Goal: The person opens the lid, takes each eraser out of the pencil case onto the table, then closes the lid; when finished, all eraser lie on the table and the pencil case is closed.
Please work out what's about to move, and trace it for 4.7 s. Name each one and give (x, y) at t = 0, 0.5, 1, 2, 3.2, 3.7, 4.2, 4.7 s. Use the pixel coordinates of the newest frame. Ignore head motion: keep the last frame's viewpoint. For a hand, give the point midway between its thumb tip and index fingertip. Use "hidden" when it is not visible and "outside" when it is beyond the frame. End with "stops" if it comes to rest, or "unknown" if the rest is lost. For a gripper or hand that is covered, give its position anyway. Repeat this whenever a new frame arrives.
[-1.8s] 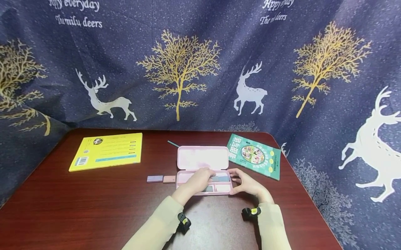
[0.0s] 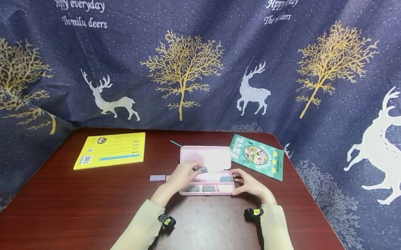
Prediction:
gray-green rectangular eraser: (201, 170) (182, 172) (158, 172) (143, 178) stops
left hand: (201, 171) (182, 173) (158, 172) (142, 177) stops

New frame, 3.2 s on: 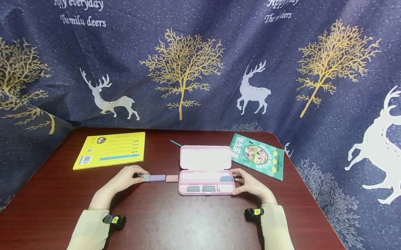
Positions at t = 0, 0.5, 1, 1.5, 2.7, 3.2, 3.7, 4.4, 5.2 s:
left hand: (145, 178) (145, 177) (144, 178) (144, 178) (175, 169) (198, 175) (213, 178) (228, 175) (226, 180)

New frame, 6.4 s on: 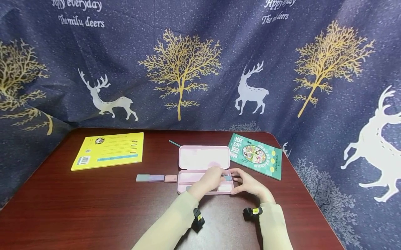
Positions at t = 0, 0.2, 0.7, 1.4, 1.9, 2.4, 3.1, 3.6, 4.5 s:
blue eraser: (226, 178) (226, 178) (222, 177) (195, 175) (169, 174) (148, 175) (130, 176) stops
left hand: (227, 177) (227, 177) (223, 176) (195, 175) (168, 174) (148, 174) (129, 177) stops

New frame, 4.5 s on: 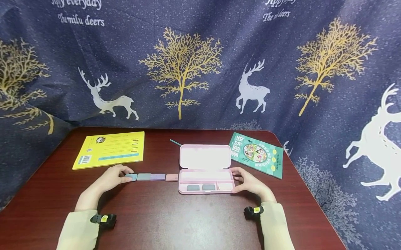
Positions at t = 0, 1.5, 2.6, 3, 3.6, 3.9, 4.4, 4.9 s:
left hand: (130, 178) (148, 168) (187, 180) (192, 185) stops

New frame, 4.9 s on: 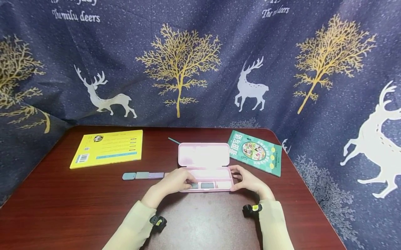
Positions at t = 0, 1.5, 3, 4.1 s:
gray-green rounded eraser: (194, 186) (194, 186) (170, 183) (170, 185)
left hand: (193, 186) (194, 186) (172, 182) (172, 184)

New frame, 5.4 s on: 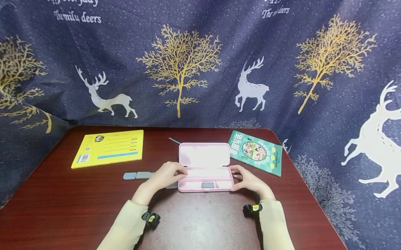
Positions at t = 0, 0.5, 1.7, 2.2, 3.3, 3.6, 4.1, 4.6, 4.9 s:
dark gray rectangular eraser: (208, 185) (208, 185) (208, 185) (208, 185) (209, 185) (209, 185) (209, 185) (203, 182) (193, 179)
left hand: (185, 177) (202, 181) (209, 186) (210, 185) (209, 184) (208, 185) (208, 185) (202, 181) (192, 179)

